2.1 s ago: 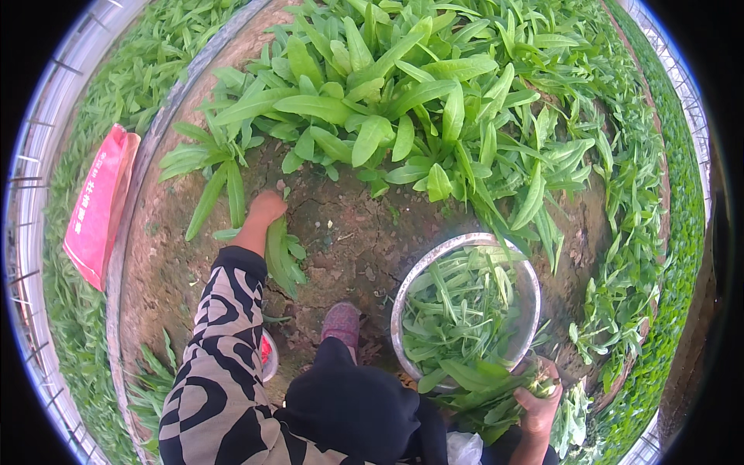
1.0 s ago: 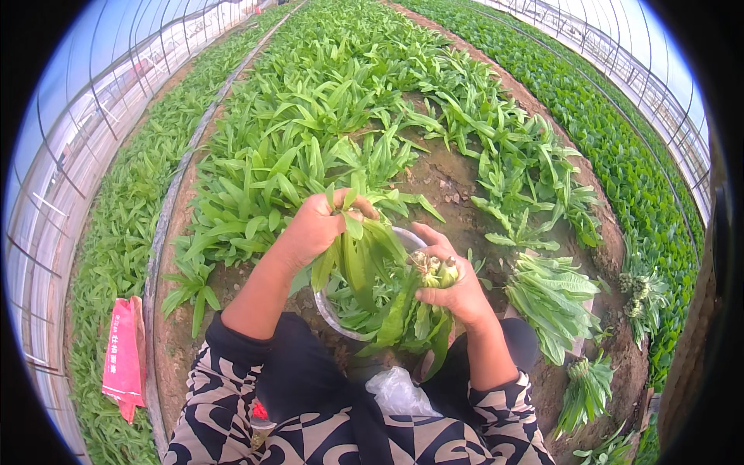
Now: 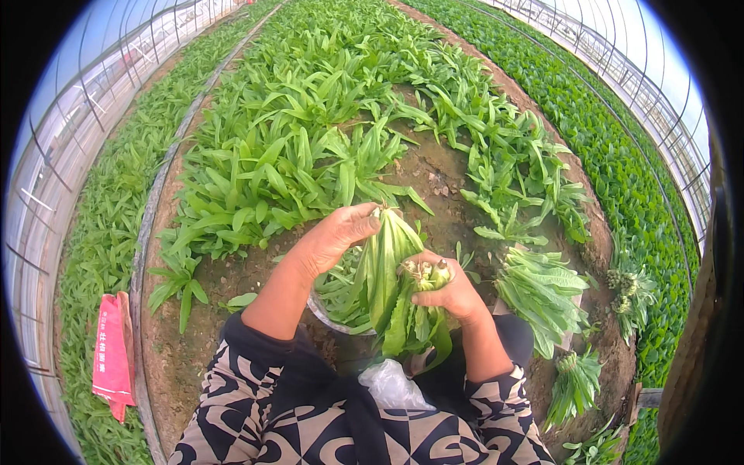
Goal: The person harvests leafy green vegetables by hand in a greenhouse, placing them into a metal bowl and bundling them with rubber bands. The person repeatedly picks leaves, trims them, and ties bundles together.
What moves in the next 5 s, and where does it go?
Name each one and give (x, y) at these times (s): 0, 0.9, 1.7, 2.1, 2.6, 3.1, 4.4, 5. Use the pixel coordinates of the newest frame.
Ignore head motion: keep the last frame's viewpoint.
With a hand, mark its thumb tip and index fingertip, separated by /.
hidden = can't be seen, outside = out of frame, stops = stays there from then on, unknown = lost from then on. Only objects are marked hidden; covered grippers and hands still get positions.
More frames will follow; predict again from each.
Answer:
bunch of leafy greens: (418, 305) (417, 284) (428, 287) (449, 291) (523, 287) (610, 268) (514, 280) (515, 282)
leafy lettuce plant: (384, 258) (371, 271) hidden hidden hidden hidden hidden hidden
left hand: (383, 219)/(391, 209) (411, 235)/(408, 216) (416, 242)/(414, 224) (433, 256)/(424, 228) (489, 273)/(490, 209) (492, 290)/(499, 258) (473, 294)/(470, 290) (469, 288)/(465, 284)
right hand: (412, 306)/(403, 271) (403, 260)/(414, 227) (434, 256)/(441, 226) (438, 252)/(450, 222) (500, 244)/(515, 217) (564, 246)/(566, 228) (501, 260)/(518, 243) (511, 267)/(524, 250)

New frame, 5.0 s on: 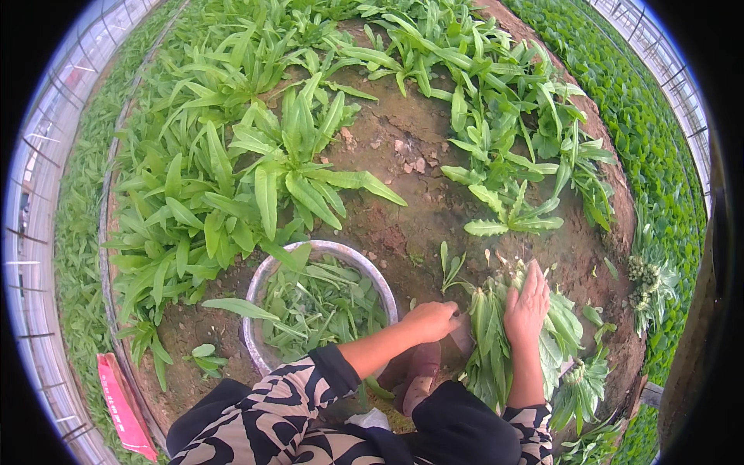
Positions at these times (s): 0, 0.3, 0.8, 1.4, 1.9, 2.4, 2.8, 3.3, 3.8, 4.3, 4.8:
bunch of leafy greens: hidden hidden hidden hidden hidden hidden hidden (314, 278) outside (302, 453) (298, 431)
left hand: (456, 320)/(452, 308) (365, 277)/(361, 271) (262, 259)/(260, 263) (294, 241)/(296, 231) (260, 241)/(258, 235) (257, 241)/(253, 241) (268, 246)/(266, 240) (266, 238)/(268, 213) (290, 440)/(296, 431) (245, 408)/(246, 398) (250, 388)/(259, 357)
right hand: (515, 290)/(534, 264) (525, 292)/(541, 265) (530, 296)/(547, 269) (522, 304)/(548, 272) (524, 311)/(551, 281) (517, 308)/(550, 279) (511, 313)/(548, 289) (523, 288)/(544, 266) outside/(322, 395) (313, 425)/(298, 397) (293, 413)/(276, 394)

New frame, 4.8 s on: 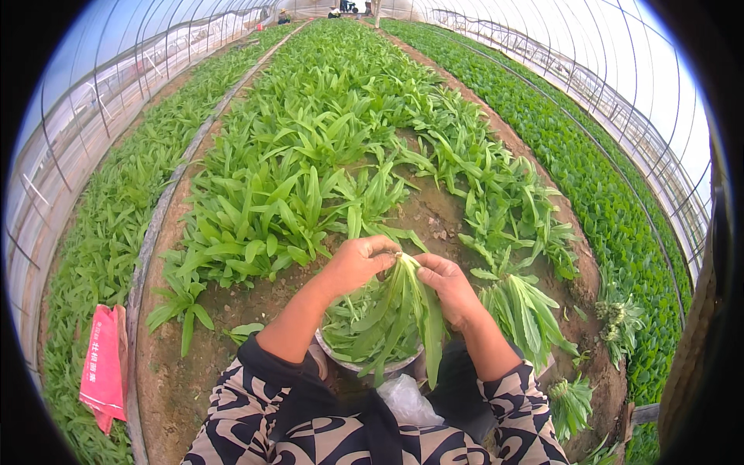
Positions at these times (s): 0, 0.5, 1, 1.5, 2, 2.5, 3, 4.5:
bunch of leafy greens: (401, 308) (392, 309) (400, 312) (417, 299) (419, 299) (455, 293) (419, 306) (436, 300)
left hand: (391, 264)/(398, 252) (389, 265)/(389, 256) (394, 260)/(397, 258) (399, 301)/(385, 294) (393, 305)/(381, 297) (357, 274)/(352, 271) (320, 218)/(354, 224) (372, 240)/(403, 255)
right hand: (416, 272)/(405, 268) (416, 274)/(417, 265) (408, 273)/(397, 261) (428, 261)/(425, 250) (427, 265)/(427, 254) (454, 274)/(451, 264) (406, 284)/(415, 275) (416, 290)/(423, 270)

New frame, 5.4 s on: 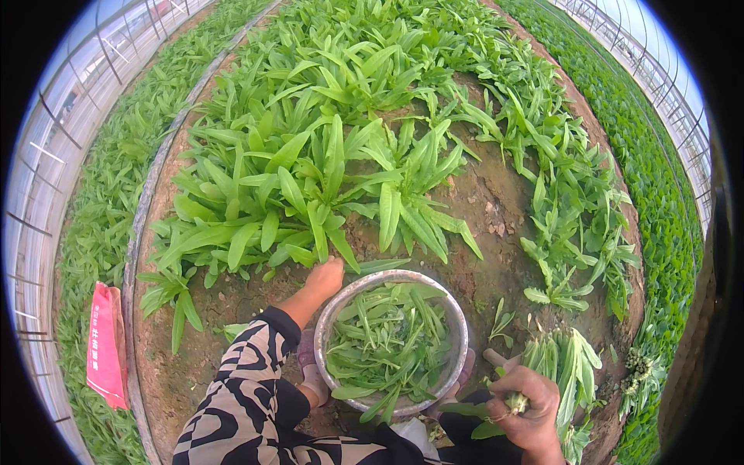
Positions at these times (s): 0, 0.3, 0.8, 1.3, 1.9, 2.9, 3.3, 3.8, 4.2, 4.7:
bunch of leafy greens: (494, 409) (500, 382) (496, 376) (487, 395) (460, 411) (472, 416) (468, 413) (456, 410) (477, 385) (467, 374)
leafy lettuce plant: hidden hidden hidden (370, 277) (428, 393) (435, 405) (414, 415) hidden hidden hidden
left hand: (341, 273)/(341, 268) (320, 242)/(323, 232) (314, 244)/(317, 239) (395, 243)/(399, 243) (426, 320)/(430, 315) (428, 379)/(441, 354) (452, 376)/(445, 354) (485, 362)/(481, 339) (360, 285)/(356, 277) (284, 275)/(280, 270)
right hand: (486, 402)/(493, 390) (491, 388)/(494, 373) (487, 382)/(491, 368) (480, 383)/(484, 369) (450, 382)/(449, 358) (463, 382)/(460, 358) (456, 376)/(454, 348) (473, 376)/(470, 339) (512, 361)/(510, 348) (495, 375)/(495, 362)

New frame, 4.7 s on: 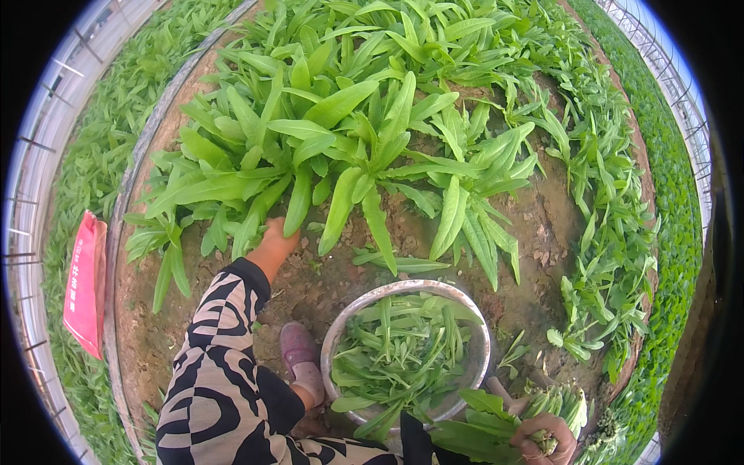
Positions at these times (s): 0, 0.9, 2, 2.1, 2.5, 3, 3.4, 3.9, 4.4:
bunch of leafy greens: (494, 432) (468, 460) outside outside outside (530, 463) outside (507, 403) (474, 298)
leafy lettuce plant: (262, 221) (475, 431) hidden hidden hidden hidden hidden hidden hidden
left hand: (298, 239)/(294, 232) (535, 394)/(543, 375) outside/(497, 450) outside/(503, 450) outside (269, 388)/(270, 384) (283, 396)/(284, 391) (289, 375)/(289, 368) (285, 356)/(286, 348)
right hand: (521, 440)/(526, 429) (483, 435)/(490, 430) outside/(498, 453) outside/(494, 458) (517, 460)/(529, 444) (584, 450)/(594, 443) outside (546, 376)/(554, 362) (494, 267)/(496, 256)

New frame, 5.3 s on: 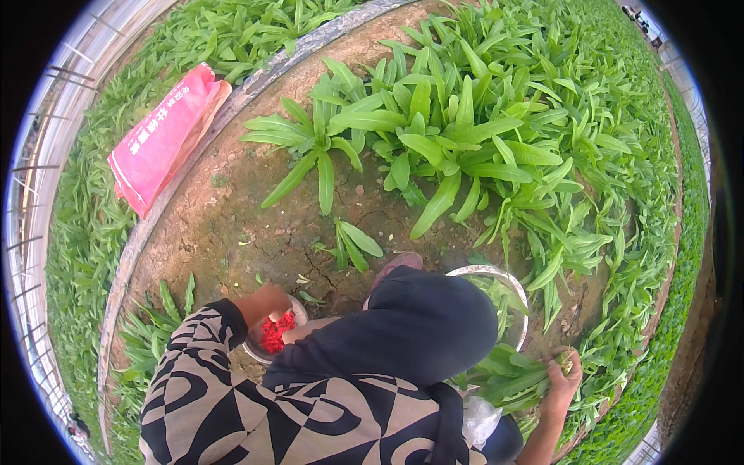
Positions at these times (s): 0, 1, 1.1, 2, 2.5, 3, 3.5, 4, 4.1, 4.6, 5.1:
bunch of leafy greens: (517, 378) (530, 369) (532, 364) (543, 367) (525, 376) (513, 366) (508, 352) (505, 353) (508, 350) (498, 363) (503, 406)
leafy lettuce plant: (308, 142) (308, 142) (308, 142) (308, 142) (308, 142) (308, 142) (283, 138) (296, 153) (303, 198) (503, 212) (612, 463)
small bowl of red rubber bands: (276, 328) (278, 272) stops
left hand: (280, 314)/(285, 312) (302, 188)/(306, 176) (301, 178)/(299, 170) (315, 242)/(314, 241) (428, 252)/(426, 247) (352, 186)/(356, 178) (317, 156)/(322, 142) (320, 154)/(315, 147) (319, 169)/(312, 166) (471, 204)/(483, 193) (601, 369)/(612, 352)
right hand: (551, 364)/(557, 353) (546, 352)/(550, 342) (548, 347)/(553, 338) (557, 349)/(561, 339) (554, 365)/(560, 355) (537, 359)/(542, 350) (536, 348)/(540, 340) (534, 347)/(537, 337) (534, 345)/(537, 336) (528, 359)/(537, 345) (522, 391)/(541, 377)

